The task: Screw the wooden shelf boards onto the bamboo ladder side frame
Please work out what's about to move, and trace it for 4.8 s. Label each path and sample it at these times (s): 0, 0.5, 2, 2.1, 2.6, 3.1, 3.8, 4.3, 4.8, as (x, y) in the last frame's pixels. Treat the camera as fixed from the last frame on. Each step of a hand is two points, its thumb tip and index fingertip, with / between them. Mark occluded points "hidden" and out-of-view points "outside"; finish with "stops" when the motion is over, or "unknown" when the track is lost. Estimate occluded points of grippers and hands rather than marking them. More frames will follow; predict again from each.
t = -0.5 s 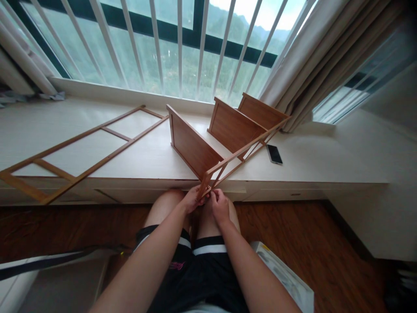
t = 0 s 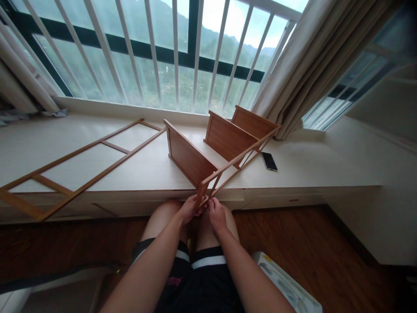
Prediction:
right hand: (211, 200)/(207, 206) (210, 202)/(208, 204) (211, 202)/(208, 206) (211, 203)/(209, 203) (211, 203)/(209, 203) (217, 206)/(214, 202) (215, 209)/(213, 205) stops

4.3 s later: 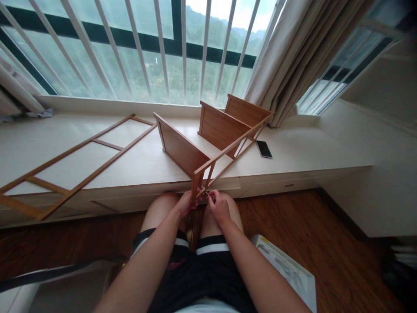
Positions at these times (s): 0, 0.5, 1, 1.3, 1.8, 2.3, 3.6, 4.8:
small metal hex key: (208, 194) (208, 193) (207, 193) (207, 194) (208, 193) (207, 193) (204, 197) (211, 202)
left hand: (199, 189)/(203, 194) (200, 189)/(203, 193) (199, 190)/(203, 193) (198, 190)/(203, 192) (198, 189)/(202, 192) (198, 189)/(203, 189) (207, 198)/(207, 200) (210, 196)/(208, 201)
right hand: (210, 198)/(208, 195) (209, 196)/(208, 195) (208, 195)/(208, 196) (208, 195)/(207, 196) (209, 194)/(209, 196) (208, 195)/(207, 195) (206, 199)/(206, 200) (214, 205)/(212, 202)

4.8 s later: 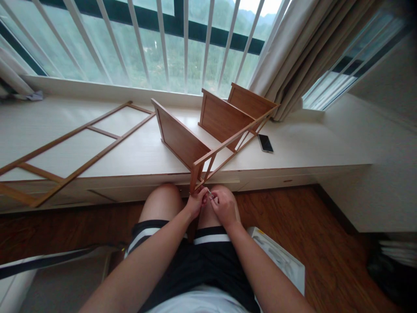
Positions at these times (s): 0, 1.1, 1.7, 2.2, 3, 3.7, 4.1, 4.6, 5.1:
right hand: (212, 198)/(210, 195) (210, 194)/(210, 195) (210, 191)/(211, 194) (211, 189)/(211, 192) (212, 192)/(214, 190) stops

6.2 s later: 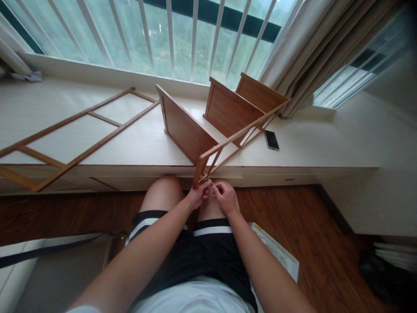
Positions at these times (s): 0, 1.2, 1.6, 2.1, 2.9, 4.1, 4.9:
right hand: (214, 188)/(214, 190) (214, 187)/(217, 185) (214, 187)/(213, 192) (215, 187)/(214, 191) (217, 187)/(218, 182) (215, 187)/(215, 195) (214, 187)/(214, 186)

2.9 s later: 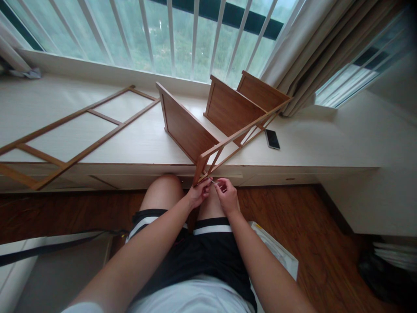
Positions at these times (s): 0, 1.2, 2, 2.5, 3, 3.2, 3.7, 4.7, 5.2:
right hand: (217, 186)/(218, 181) (215, 186)/(215, 194) (214, 186)/(214, 185) (214, 186)/(216, 183) (215, 186)/(216, 183) (214, 186)/(215, 182) (214, 186)/(215, 185) (214, 186)/(213, 186) (214, 186)/(216, 182)

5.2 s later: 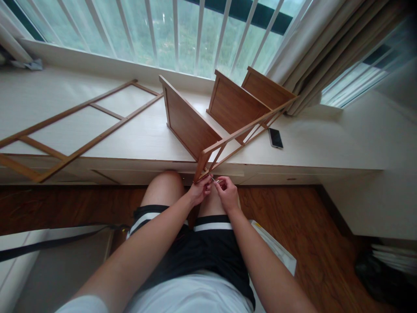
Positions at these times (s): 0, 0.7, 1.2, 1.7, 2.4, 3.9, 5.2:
right hand: (216, 183)/(218, 179) (216, 183)/(214, 188) (216, 183)/(214, 184) (216, 183)/(218, 180) (215, 182)/(217, 180) (214, 182)/(217, 180) (215, 184)/(213, 190)

